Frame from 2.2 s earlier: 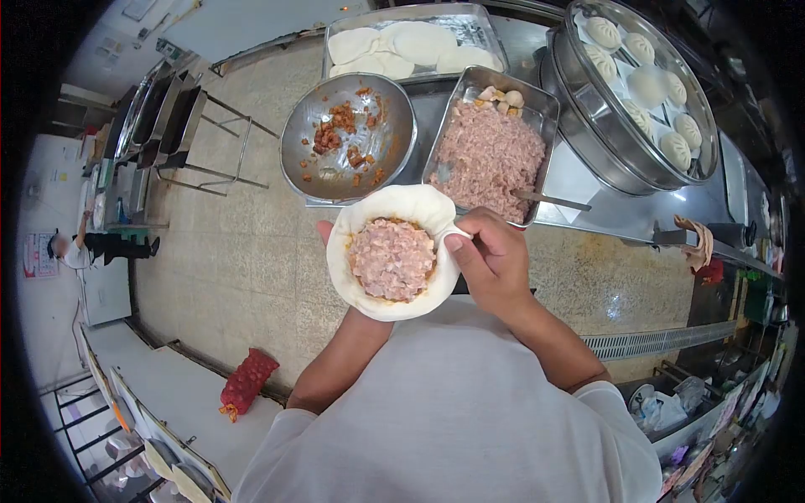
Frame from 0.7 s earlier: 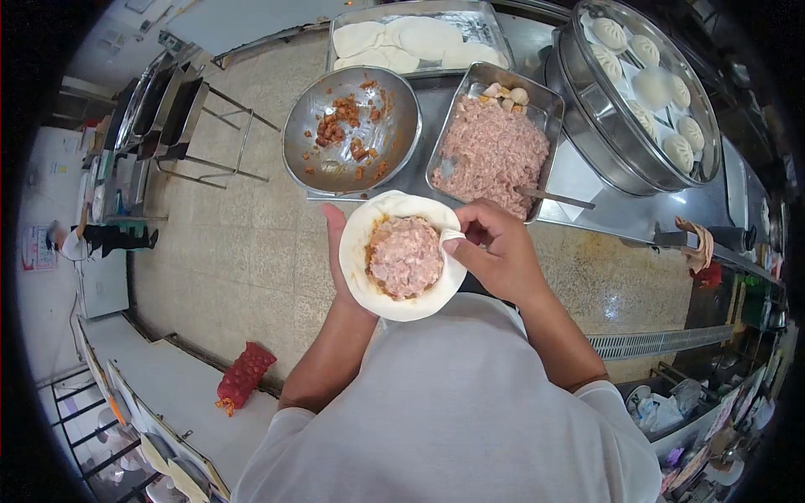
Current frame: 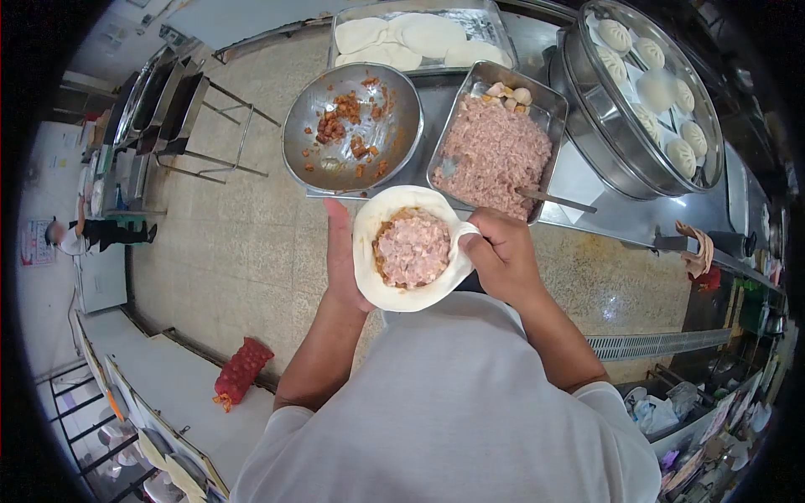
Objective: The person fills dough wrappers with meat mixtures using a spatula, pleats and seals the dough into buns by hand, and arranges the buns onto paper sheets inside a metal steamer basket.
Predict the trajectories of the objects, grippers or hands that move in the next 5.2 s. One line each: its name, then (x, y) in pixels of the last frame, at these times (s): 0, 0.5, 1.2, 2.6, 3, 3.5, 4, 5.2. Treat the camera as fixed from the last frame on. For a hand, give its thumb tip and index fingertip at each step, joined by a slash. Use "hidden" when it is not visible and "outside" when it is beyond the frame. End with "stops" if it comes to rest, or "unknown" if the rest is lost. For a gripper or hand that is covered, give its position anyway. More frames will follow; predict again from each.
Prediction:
meat-filled pleated bun: (410, 249) (416, 243) (414, 243) (418, 236) (422, 230) (422, 225) (423, 226) (413, 240)
left hand: (323, 201)/(416, 198) (325, 196)/(424, 199) (333, 205)/(425, 206) (414, 244)/(428, 201) (419, 241)/(433, 200) (422, 236)/(436, 194) (427, 229)/(446, 199) (350, 204)/(427, 196)
right hand: (462, 238)/(466, 234) (467, 238)/(468, 229) (466, 229)/(466, 228) (458, 226)/(460, 220) (455, 228)/(459, 222) (451, 218)/(453, 208) (452, 215)/(453, 208) (443, 228)/(445, 222)

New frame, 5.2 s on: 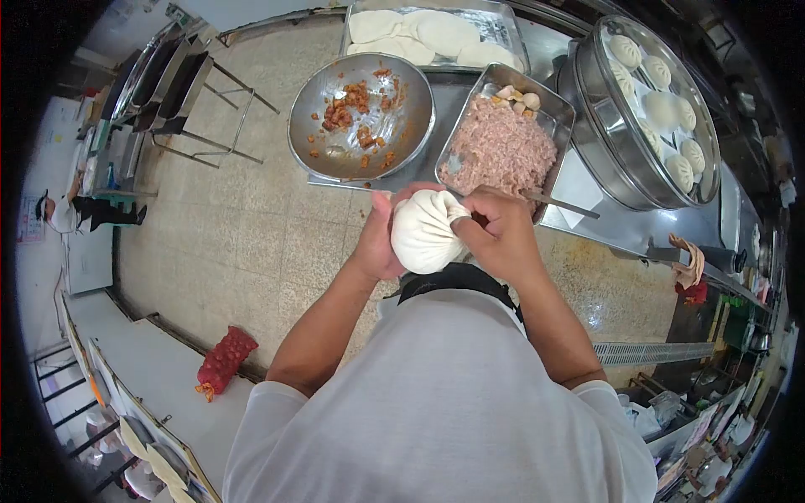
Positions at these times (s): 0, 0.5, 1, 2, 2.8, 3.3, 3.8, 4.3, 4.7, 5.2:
meat-filled pleated bun: (428, 231) (428, 232) (429, 233) (422, 233) (357, 209) (358, 217) (452, 253) (464, 261) (382, 237) (348, 221)
left hand: (367, 189)/(443, 189) (362, 195)/(438, 185) (364, 188)/(444, 195) (368, 181)/(447, 203) (305, 165)/(386, 169) (307, 171)/(389, 170) (370, 196)/(469, 192) (400, 196)/(490, 206) (339, 168)/(422, 186) (320, 155)/(392, 178)
right hand: (459, 221)/(460, 216) (462, 223)/(464, 216) (464, 225)/(465, 216) (462, 229)/(466, 219) (388, 221)/(381, 202) (384, 223)/(375, 206) (494, 276)/(494, 254) (494, 274)/(492, 258) (401, 260)/(404, 240) (364, 240)/(360, 217)

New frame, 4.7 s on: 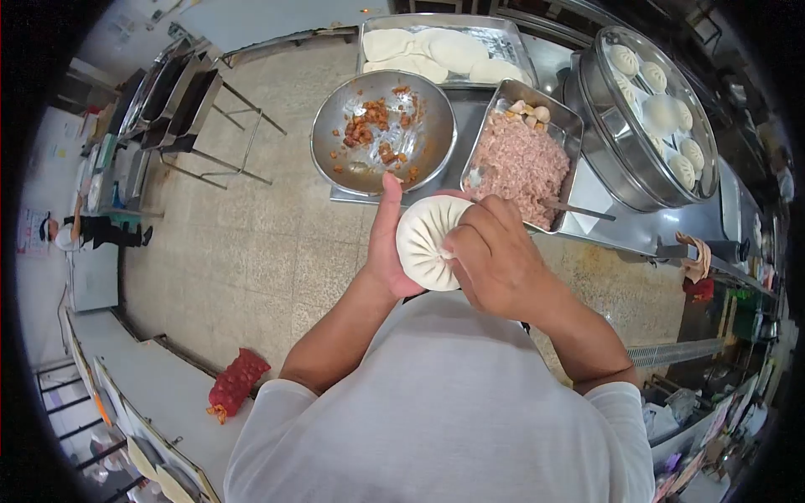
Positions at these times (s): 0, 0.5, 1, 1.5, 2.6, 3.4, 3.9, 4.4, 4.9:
meat-filled pleated bun: (433, 243) (397, 228) (497, 204) (595, 225) (548, 233) (684, 295) (698, 285) (689, 250) (669, 221)
white paper square: hidden hidden hidden hidden (610, 180) (600, 201) (601, 196) (641, 180) (580, 177)
left hand: (383, 177)/(466, 194) (362, 165)/(437, 186) (436, 144)/(512, 155) (571, 208)/(577, 179) (524, 231)/(529, 206) (581, 196)/(582, 167) (581, 178)/(577, 166) (617, 176)/(604, 151) (548, 191)/(526, 167)
right hand: (455, 263)/(459, 243) (415, 246)/(414, 223) (568, 227)/(536, 166) (635, 214)/(603, 184) (593, 231)/(543, 199) (706, 305)/(683, 270) (719, 292)/(696, 262) (712, 262)/(684, 224) (699, 234)/(657, 185)

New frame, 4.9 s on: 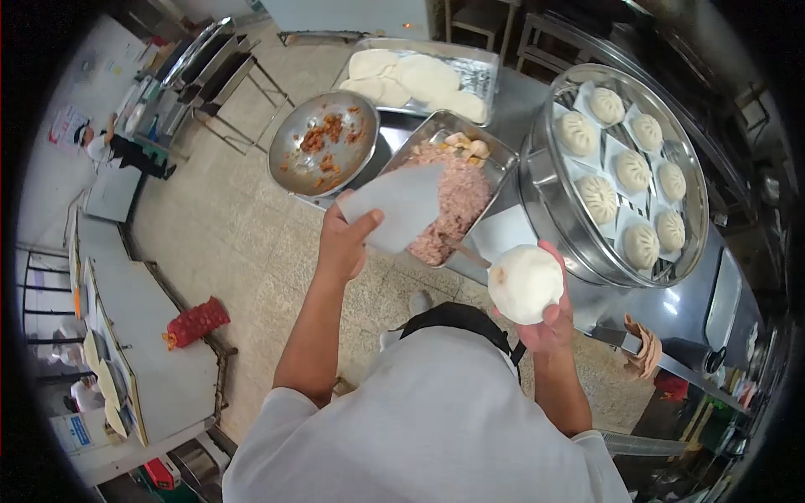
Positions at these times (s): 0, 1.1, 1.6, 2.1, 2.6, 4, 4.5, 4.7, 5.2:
meat-filled pleated bun: (526, 284) (387, 455) (353, 499) outside hidden outside stops
white paper square: (395, 206) (383, 452) (357, 502) outside outside outside stops
left hand: (384, 218)/(376, 193) (369, 455)/(367, 425) outside/(339, 484) outside unknown
right hand: (557, 311)/(540, 239) (408, 455)/(363, 454) (373, 502)/(336, 502) outside unknown

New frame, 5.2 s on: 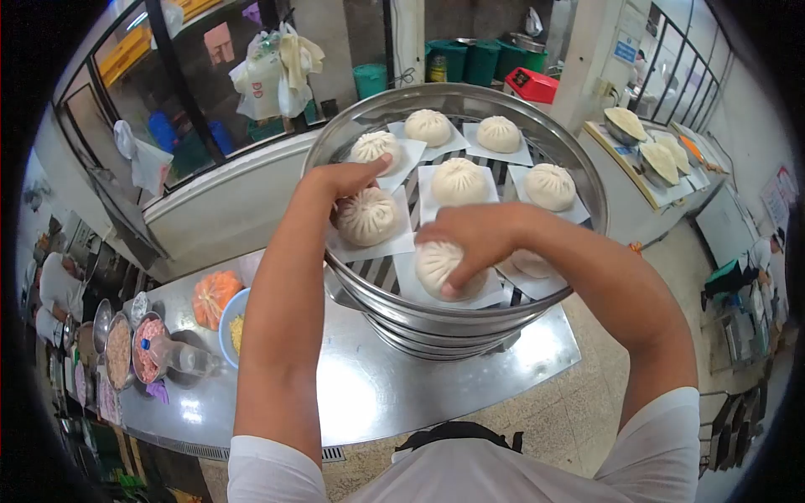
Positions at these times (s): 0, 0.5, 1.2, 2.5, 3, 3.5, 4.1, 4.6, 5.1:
white paper square: (401, 161) (401, 161) (401, 161) (401, 161) (401, 161) (383, 178) (388, 174) (406, 158) (406, 158)
pleated bun on paper: (428, 127) (428, 127) (428, 127) (428, 127) (432, 128) (446, 126) stops
left hand: (391, 155)/(376, 194) (392, 154)/(380, 197) (391, 153)/(377, 196) (383, 147)/(373, 186) (382, 150)/(368, 190) (341, 113)/(344, 135) (361, 123)/(358, 135) (403, 172)/(380, 202) (400, 167)/(379, 195)
right hand: (456, 289)/(426, 241) (532, 281)/(514, 223) (531, 197)/(535, 159) (460, 140)/(464, 108) (421, 144)/(419, 112) (369, 165)/(371, 137) (372, 163)/(373, 124) (450, 209)/(435, 165) (452, 180)/(448, 138)

